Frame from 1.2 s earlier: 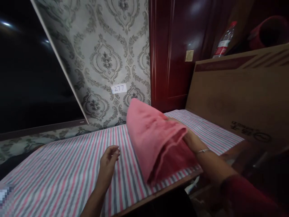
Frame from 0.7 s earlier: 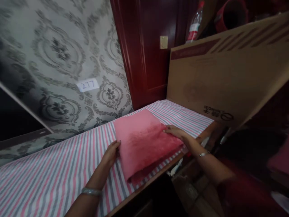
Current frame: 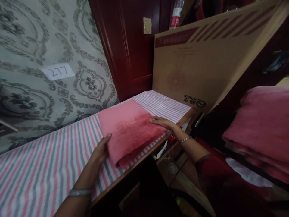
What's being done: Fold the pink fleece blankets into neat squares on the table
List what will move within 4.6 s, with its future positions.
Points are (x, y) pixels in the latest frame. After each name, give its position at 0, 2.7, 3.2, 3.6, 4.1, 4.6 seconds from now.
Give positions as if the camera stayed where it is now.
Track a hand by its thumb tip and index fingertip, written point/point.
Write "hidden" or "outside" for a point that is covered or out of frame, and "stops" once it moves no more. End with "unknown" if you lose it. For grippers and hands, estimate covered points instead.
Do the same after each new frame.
pink fleece blanket: (130, 131) (98, 162) (52, 211) (89, 167) (90, 170) (90, 169)
left hand: (113, 135)/(115, 133) (34, 200)/(48, 182) outside outside/(13, 186) outside (24, 214)/(28, 207)

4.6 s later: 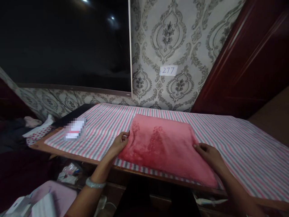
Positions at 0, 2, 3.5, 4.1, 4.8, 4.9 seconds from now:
right hand: (194, 145)/(197, 151) (188, 125)/(187, 129) (208, 177)/(208, 179) (213, 170)/(213, 175) (211, 166)/(206, 168) (210, 163)/(204, 163)

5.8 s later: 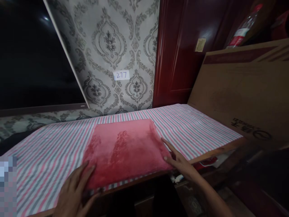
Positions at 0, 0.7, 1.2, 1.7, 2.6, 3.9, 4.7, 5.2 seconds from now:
pink fleece blanket: (126, 151) (127, 147) (130, 147) (129, 146) (129, 146) (128, 143) (125, 145) (126, 146)
left hand: (92, 187)/(90, 166) (115, 124)/(114, 118) (90, 151)/(91, 154) (93, 161)/(97, 159) (95, 157)/(94, 157) unknown
right hand: (164, 156)/(160, 144) (143, 128)/(143, 118) (153, 143)/(153, 133) (158, 148)/(159, 143) (157, 141)/(157, 143) (152, 130)/(152, 135) (161, 160)/(160, 160) (166, 161)/(166, 161)

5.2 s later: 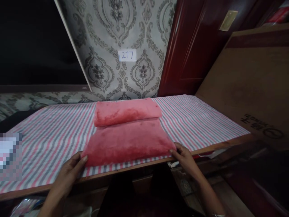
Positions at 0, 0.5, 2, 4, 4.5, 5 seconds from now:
pink fleece blanket: (129, 131) (126, 132) (130, 133) (132, 133) (129, 122) (131, 135)
right hand: (170, 149)/(168, 149) (162, 126)/(160, 134) (153, 121)/(151, 115) (165, 125)/(162, 126) (162, 98)/(163, 98) (165, 136)/(163, 136)

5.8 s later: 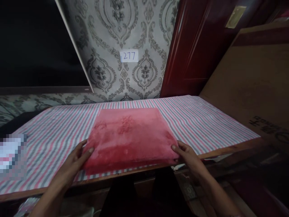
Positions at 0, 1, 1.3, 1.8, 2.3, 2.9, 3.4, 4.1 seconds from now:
left hand: (92, 144)/(87, 138) (125, 118)/(120, 112) (118, 118)/(112, 113) (109, 126)/(103, 119) (133, 143)/(130, 131) (122, 153)/(117, 140) (117, 152)/(111, 139) (117, 147)/(116, 134)
right hand: (172, 144)/(170, 143) (138, 116)/(138, 112) (142, 116)/(143, 112) (156, 120)/(157, 114) (141, 140)/(139, 130) (163, 143)/(162, 133) (126, 137)/(125, 126) (135, 147)/(129, 137)

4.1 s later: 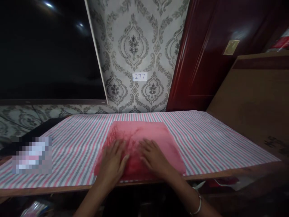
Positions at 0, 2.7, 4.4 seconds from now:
pink fleece blanket: (139, 148) (141, 147) (129, 129)
right hand: (143, 157)/(138, 147) (171, 147)/(166, 142) (170, 110)/(166, 104)

